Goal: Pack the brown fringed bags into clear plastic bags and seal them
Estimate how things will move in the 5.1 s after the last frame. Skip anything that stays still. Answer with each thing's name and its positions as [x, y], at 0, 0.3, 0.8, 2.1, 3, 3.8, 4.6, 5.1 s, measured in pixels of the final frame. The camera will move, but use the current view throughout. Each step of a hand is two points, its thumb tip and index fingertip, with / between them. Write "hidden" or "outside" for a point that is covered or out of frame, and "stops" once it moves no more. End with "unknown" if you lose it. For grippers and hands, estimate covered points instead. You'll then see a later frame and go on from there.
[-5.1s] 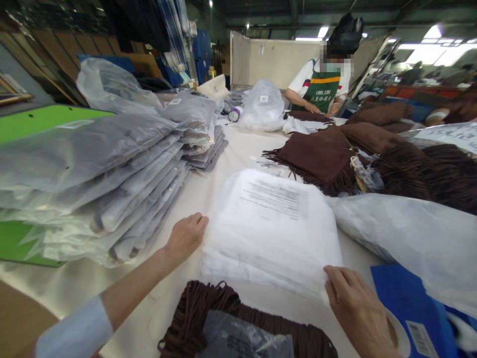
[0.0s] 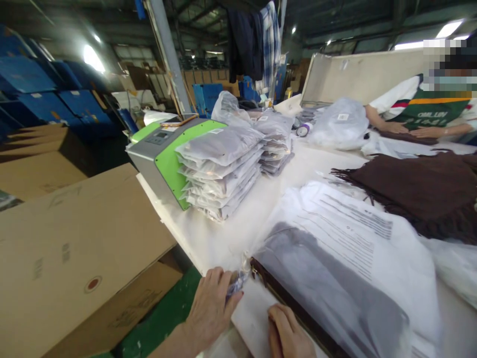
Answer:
plastic-wrapped bag strap: [235, 286] [225, 312] [229, 290] [231, 307] [221, 333] [226, 309] [229, 300] [249, 316]
left hand: [236, 291]/[234, 282] [222, 287]/[224, 281] [229, 290]/[228, 285] [223, 291]/[230, 281] [254, 290]/[255, 301] [270, 250]/[266, 254] [230, 291]/[227, 289] [255, 287]/[248, 295]

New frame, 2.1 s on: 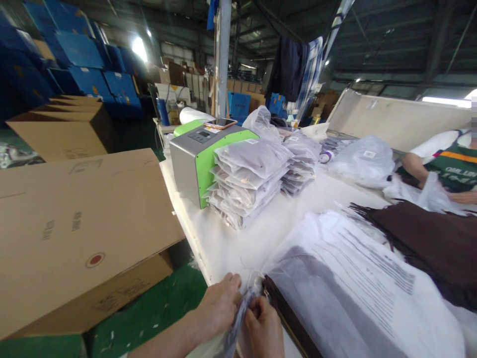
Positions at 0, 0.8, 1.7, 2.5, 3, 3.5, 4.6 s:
clear plastic bag with printed warning: [350, 288] [350, 288] [368, 306] [360, 306] stops
plastic-wrapped bag strap: [235, 323] [230, 352] [236, 326] [241, 317] [264, 341] [265, 342] [277, 338]
left hand: [231, 304]/[239, 294] [275, 315]/[274, 327] [291, 274]/[284, 277] [240, 306]/[237, 304] [270, 310]/[261, 317] [271, 309]/[271, 304] [285, 300]/[282, 290]
right hand: [246, 308]/[247, 315] [271, 328]/[274, 310] [290, 312]/[284, 313] unknown

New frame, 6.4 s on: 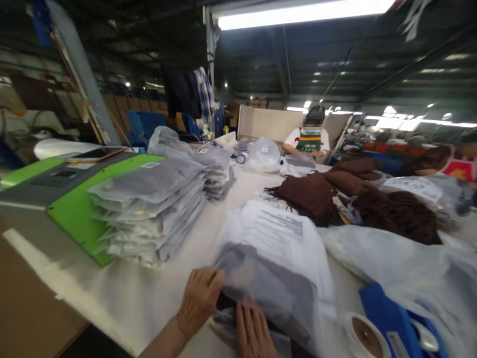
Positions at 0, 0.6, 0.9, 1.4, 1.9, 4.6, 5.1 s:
brown fringed bag: [258, 302] [260, 297] [261, 291] [261, 284] [261, 276] hidden hidden
clear plastic bag with printed warning: [270, 264] [265, 278] [265, 275] [266, 270] [268, 264] hidden hidden
plastic-wrapped bag strap: hidden [223, 318] [228, 315] [237, 301] [239, 290] hidden hidden
left hand: [213, 286]/[220, 280] [192, 285]/[197, 285] [187, 290]/[194, 290] [193, 294]/[197, 290] [205, 292]/[205, 281] unknown

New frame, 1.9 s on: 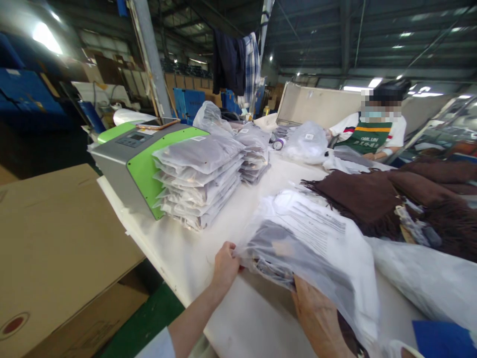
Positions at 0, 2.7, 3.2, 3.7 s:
brown fringed bag: [298, 266] hidden hidden [265, 270]
clear plastic bag with printed warning: [304, 257] hidden hidden [256, 279]

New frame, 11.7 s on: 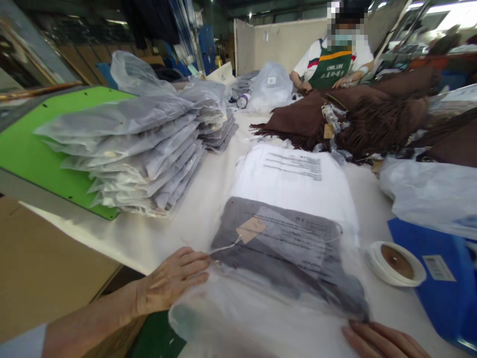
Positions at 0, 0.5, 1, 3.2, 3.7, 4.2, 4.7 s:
brown fringed bag: [287, 254] [287, 254] [277, 248] hidden [268, 230] [269, 239] [270, 235]
clear plastic bag with printed warning: [276, 278] [283, 266] [277, 254] hidden [274, 235] [269, 246] [272, 232]
piece of clear tape: hidden hidden hidden hidden hidden [365, 293] [323, 248]
left hand: [200, 289]/[210, 278] [210, 259]/[209, 262] [218, 233]/[212, 246] unknown

